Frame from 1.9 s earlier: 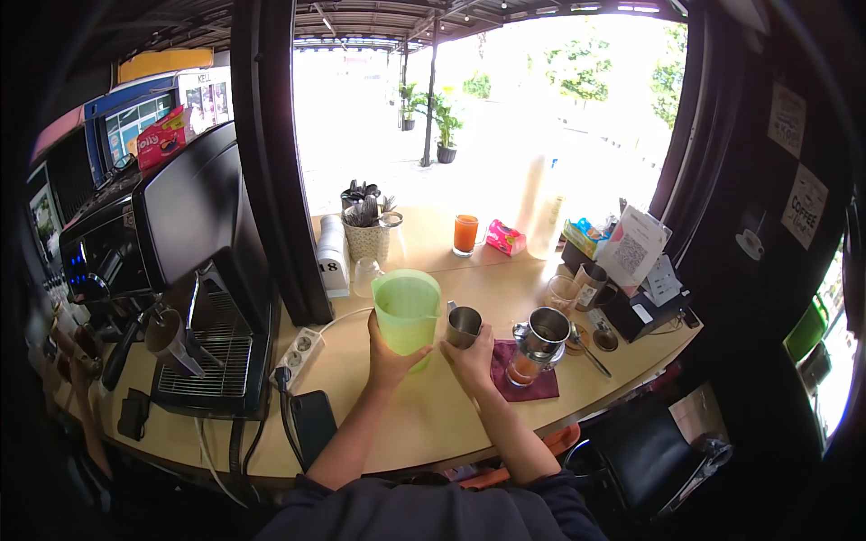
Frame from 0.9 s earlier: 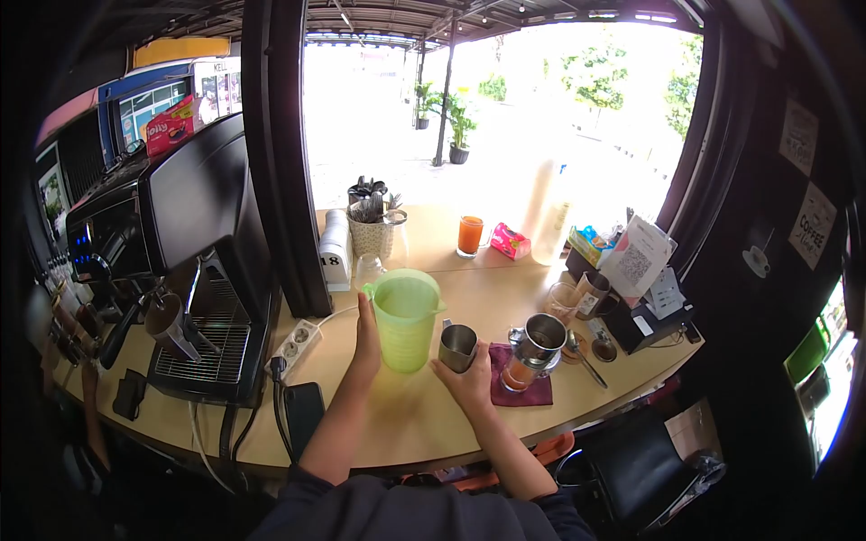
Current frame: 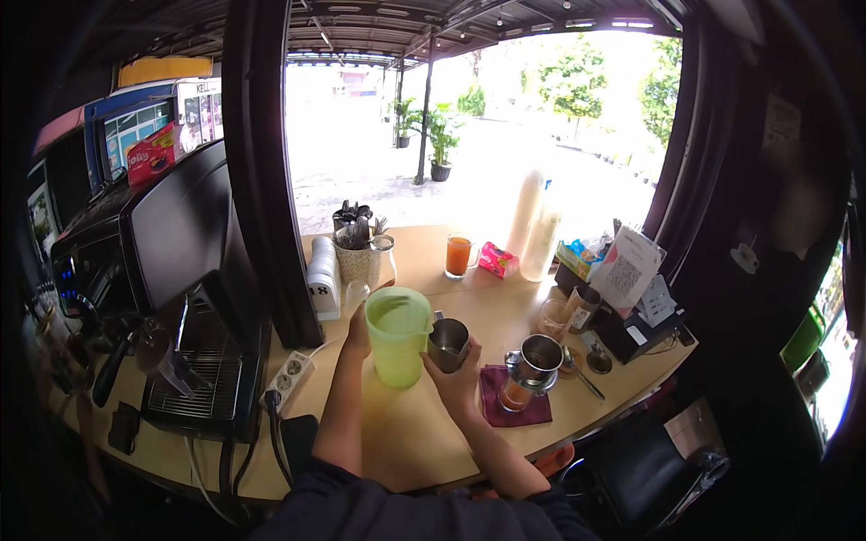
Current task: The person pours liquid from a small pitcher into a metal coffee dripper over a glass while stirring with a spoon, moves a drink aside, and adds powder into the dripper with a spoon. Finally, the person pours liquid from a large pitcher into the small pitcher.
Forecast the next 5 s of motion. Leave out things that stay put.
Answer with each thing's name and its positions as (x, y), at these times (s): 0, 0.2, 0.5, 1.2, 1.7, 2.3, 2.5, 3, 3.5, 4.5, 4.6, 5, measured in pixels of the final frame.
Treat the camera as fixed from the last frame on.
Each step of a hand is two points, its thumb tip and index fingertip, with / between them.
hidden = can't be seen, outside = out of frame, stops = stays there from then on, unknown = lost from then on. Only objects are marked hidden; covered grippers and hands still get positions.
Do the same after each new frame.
large green plastic pitcher: (398, 335) (397, 327) (409, 316) (413, 314) (412, 314) (411, 314) (410, 313) (411, 313) (414, 313) stops
left hand: (372, 294)/(391, 282) (374, 287)/(392, 275) (383, 276)/(404, 265) (391, 276)/(407, 262) unknown

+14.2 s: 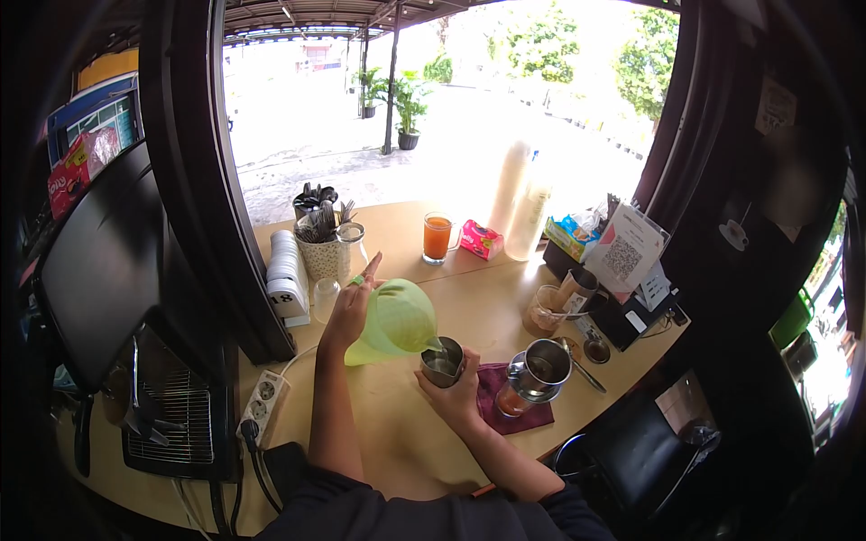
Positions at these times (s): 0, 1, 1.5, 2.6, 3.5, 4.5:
large green plastic pitcher: (391, 321) (390, 321) (389, 319) (383, 331) (375, 334) (375, 334)
small steel pitcher: (441, 361) (440, 360) (441, 360) (433, 367) (440, 386) (448, 421)
left hand: (366, 278)/(377, 255) (366, 277)/(376, 254) (363, 277)/(374, 257) (340, 285)/(359, 265) (351, 356)/(344, 351) (468, 449)/(431, 406)
right hand: (416, 374)/(458, 349) (416, 373)/(457, 350) (417, 374)/(458, 350) (413, 382)/(451, 356) (420, 404)/(454, 378) (477, 453)/(480, 425)

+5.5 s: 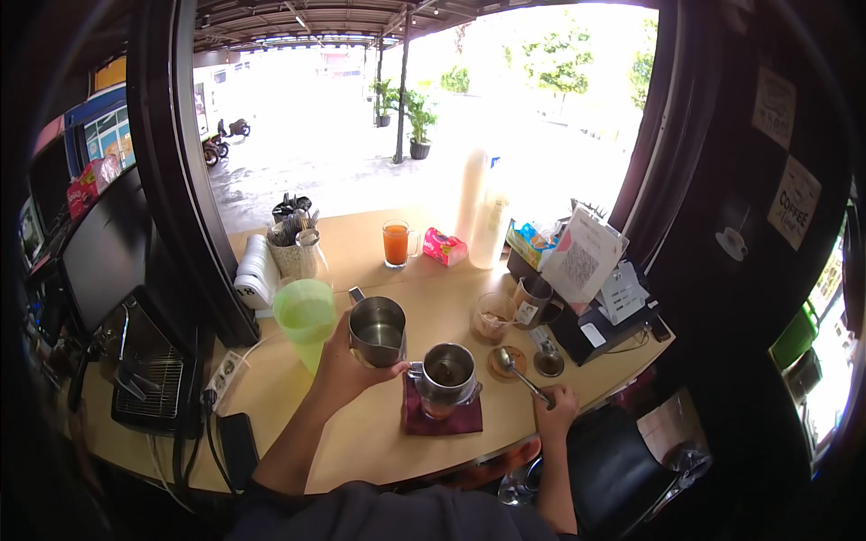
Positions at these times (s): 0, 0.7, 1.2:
small steel pitcher: (377, 331) (412, 295) (428, 318)
left hand: (407, 366)/(376, 312) (432, 325)/(409, 274) (441, 346)/(425, 301)

